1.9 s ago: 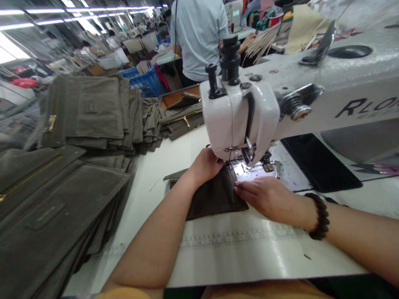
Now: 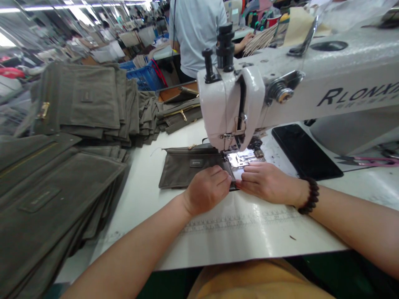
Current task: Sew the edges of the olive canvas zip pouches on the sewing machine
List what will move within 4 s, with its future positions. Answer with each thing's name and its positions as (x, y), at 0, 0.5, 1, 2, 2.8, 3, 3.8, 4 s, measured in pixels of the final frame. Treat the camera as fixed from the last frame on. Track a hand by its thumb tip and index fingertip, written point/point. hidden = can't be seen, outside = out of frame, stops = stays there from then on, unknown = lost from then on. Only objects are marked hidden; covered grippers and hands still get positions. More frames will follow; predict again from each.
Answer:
olive canvas zip pouch: (195, 168) (193, 167) (193, 163) (191, 150) (191, 150) (191, 150) (215, 203) (213, 202)
left hand: (232, 183)/(230, 183) (230, 182)/(231, 183) (228, 176)/(232, 178) (223, 165)/(225, 165) (223, 162)/(223, 165) (223, 163)/(225, 165) (228, 252)/(224, 206) (233, 251)/(238, 233)
right hand: (238, 186)/(243, 187) (240, 191)/(239, 188) (238, 189)/(237, 184) (232, 179)/(232, 172) (232, 178)/(234, 174) (232, 177)/(234, 174) (255, 215)/(252, 207) (259, 255)/(253, 245)

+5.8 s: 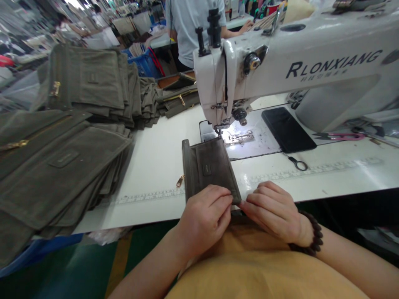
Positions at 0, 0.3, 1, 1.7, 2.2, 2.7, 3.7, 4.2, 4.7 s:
olive canvas zip pouch: (210, 173) (210, 172) (210, 171) (209, 168) (207, 155) (203, 139) (198, 121) (194, 123) (197, 165)
left hand: (229, 205)/(237, 202) (231, 206)/(235, 200) (185, 171)/(189, 169) (195, 175)/(195, 169) (196, 161)/(195, 156) (193, 145)/(191, 143) (188, 130)/(187, 128) unknown
right hand: (248, 209)/(242, 209) (248, 208)/(244, 208) (254, 202)/(239, 194) (251, 196)/(238, 202) (235, 180)/(235, 189) (229, 161)/(225, 163) (223, 152)/(220, 147) (223, 152)/(221, 147) (230, 165)/(223, 164)

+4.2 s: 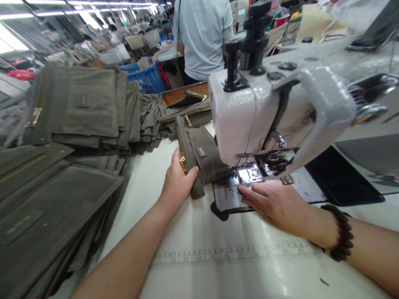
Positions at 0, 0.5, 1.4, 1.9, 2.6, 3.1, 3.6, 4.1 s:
olive canvas zip pouch: (204, 154) (212, 230) (203, 204) (200, 183) (198, 177) (198, 176) (199, 172) (199, 167)
right hand: (246, 200)/(240, 188) (263, 238)/(249, 227) (262, 222)/(258, 221) (257, 190)/(249, 191) (263, 197)/(257, 195) (254, 194)/(245, 188) (251, 190)/(243, 182) (250, 189)/(241, 177)

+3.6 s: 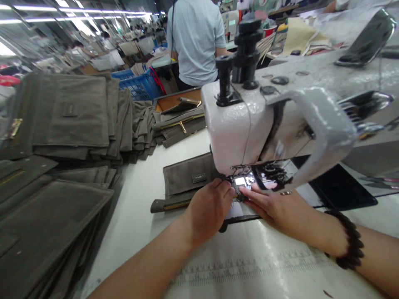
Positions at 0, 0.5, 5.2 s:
olive canvas zip pouch: (195, 180) (194, 176) (177, 115)
olive canvas zip pouch: (22, 228) (22, 228) outside
left hand: (229, 196)/(232, 198) (229, 192)/(232, 190) outside/(197, 291)
right hand: (248, 198)/(241, 189) (247, 197)/(238, 184) outside

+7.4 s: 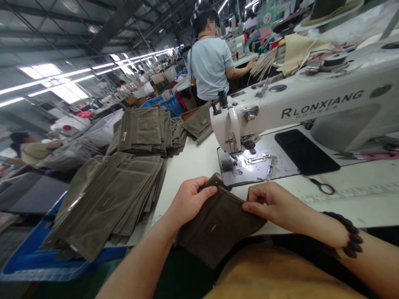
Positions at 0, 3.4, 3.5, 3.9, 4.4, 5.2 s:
olive canvas zip pouch: (216, 223) (217, 177) (217, 177) (218, 177) (218, 176) (217, 173)
left hand: (217, 189)/(217, 191) (230, 157)/(235, 155) (230, 157)/(235, 155) (231, 156)/(236, 154) (231, 157)/(236, 152) (228, 152)/(232, 150)
right hand: (243, 206)/(258, 212) (242, 181)/(236, 180) (242, 180)/(236, 181) (242, 180)/(237, 181) (243, 180)/(237, 180) (242, 176)/(236, 173)

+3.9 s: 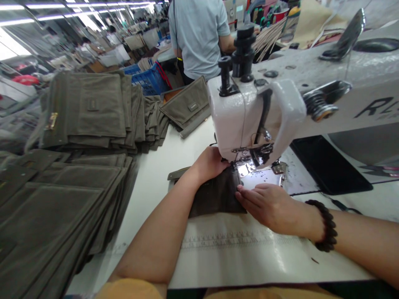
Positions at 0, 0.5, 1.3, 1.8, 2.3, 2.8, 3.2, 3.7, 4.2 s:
olive canvas zip pouch: (211, 190) (212, 190) (209, 183) (221, 182) (213, 181) (204, 178) stops
left hand: (230, 160)/(235, 158) (229, 161)/(235, 154) (225, 153)/(230, 150) unknown
right hand: (248, 204)/(237, 198) (250, 204)/(238, 197) (244, 191)/(235, 185) (257, 190)/(255, 189) (282, 197)/(283, 190) (250, 184)/(254, 184) (251, 201)/(248, 198) (250, 205)/(251, 205) (253, 209)/(258, 209)

